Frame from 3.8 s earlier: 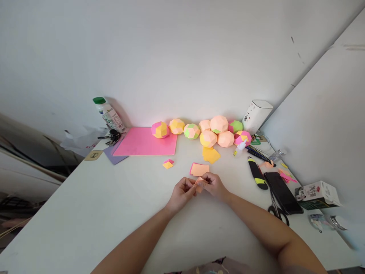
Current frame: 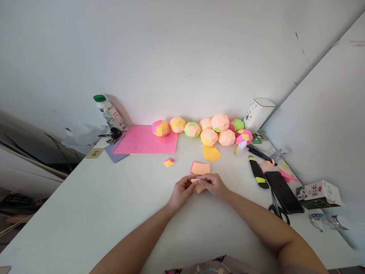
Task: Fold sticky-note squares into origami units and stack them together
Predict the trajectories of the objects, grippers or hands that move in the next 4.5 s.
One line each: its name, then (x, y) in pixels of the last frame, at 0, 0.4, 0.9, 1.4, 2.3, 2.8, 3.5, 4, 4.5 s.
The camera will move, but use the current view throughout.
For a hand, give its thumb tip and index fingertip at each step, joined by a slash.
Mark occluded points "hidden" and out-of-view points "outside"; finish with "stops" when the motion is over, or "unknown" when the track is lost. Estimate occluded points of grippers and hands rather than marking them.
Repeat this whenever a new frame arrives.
left hand: (197, 182)/(197, 178) (197, 182)/(198, 180) (197, 181)/(197, 178) (197, 181)/(197, 180) (197, 180)/(196, 183) (197, 180)/(195, 183) (197, 181)/(196, 184) (196, 181)/(195, 185) (193, 180)/(193, 182)

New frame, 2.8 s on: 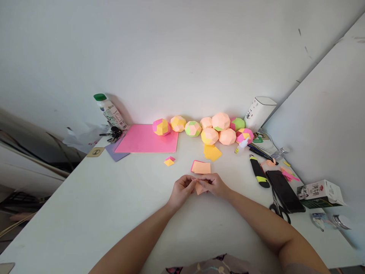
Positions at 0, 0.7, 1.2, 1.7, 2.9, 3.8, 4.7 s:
right hand: (200, 182)/(196, 182) (199, 182)/(197, 184) (199, 182)/(197, 185) (199, 182)/(199, 186) (199, 183)/(200, 186) (204, 181)/(205, 182) (202, 179)/(204, 182)

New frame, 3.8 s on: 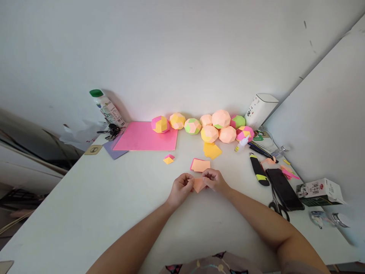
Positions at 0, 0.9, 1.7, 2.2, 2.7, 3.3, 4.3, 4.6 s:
left hand: (194, 179)/(193, 182) (191, 176)/(190, 180) (192, 174)/(190, 171) (192, 175)/(189, 172) (191, 175)/(188, 176) (195, 180)/(196, 171) (197, 180)/(201, 178) (197, 181)/(201, 181)
right hand: (203, 179)/(204, 180) (201, 178)/(203, 181) (201, 176)/(198, 177) (200, 178)/(197, 169) (199, 180)/(202, 181) (199, 179)/(202, 186) (201, 177)/(200, 178) (201, 177)/(201, 178)

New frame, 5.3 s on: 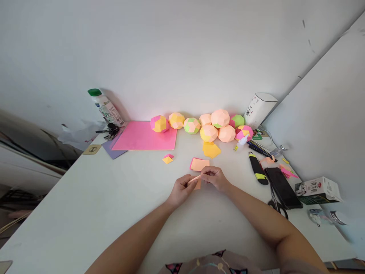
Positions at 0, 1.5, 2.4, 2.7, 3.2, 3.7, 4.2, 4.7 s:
left hand: (197, 180)/(200, 181) (196, 178)/(197, 181) (194, 178)/(194, 179) (193, 178)/(192, 182) (195, 179)/(193, 184) (195, 180)/(193, 184) (195, 180)/(193, 184) (193, 176)/(192, 180)

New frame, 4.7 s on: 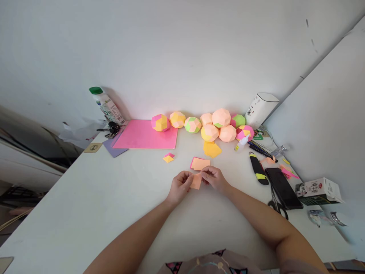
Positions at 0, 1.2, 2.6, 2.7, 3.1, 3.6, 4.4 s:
left hand: (194, 175)/(192, 179) (194, 175)/(193, 173) (197, 178)/(196, 173) stops

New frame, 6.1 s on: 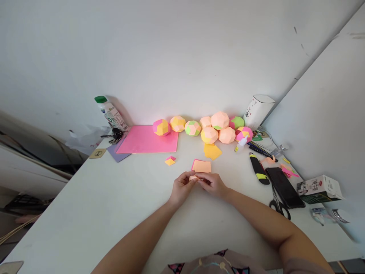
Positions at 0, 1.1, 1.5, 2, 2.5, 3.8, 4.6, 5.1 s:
peach sticky-note square: (194, 179) (197, 181) (197, 182) (197, 182) (198, 182) (198, 183) (199, 186) (199, 188)
left hand: (197, 178)/(196, 174) (197, 179)/(198, 180) (197, 180)/(198, 179) (197, 179)/(198, 179) (197, 179)/(199, 180) (198, 180)/(198, 182) (199, 182)/(198, 184) (199, 181)/(193, 187)
right hand: (199, 181)/(195, 177) (199, 179)/(199, 181) (199, 179)/(200, 182) (200, 180)/(200, 182) (199, 179)/(200, 180) (200, 180)/(200, 183) (200, 185)/(205, 186) (201, 182)/(204, 185)

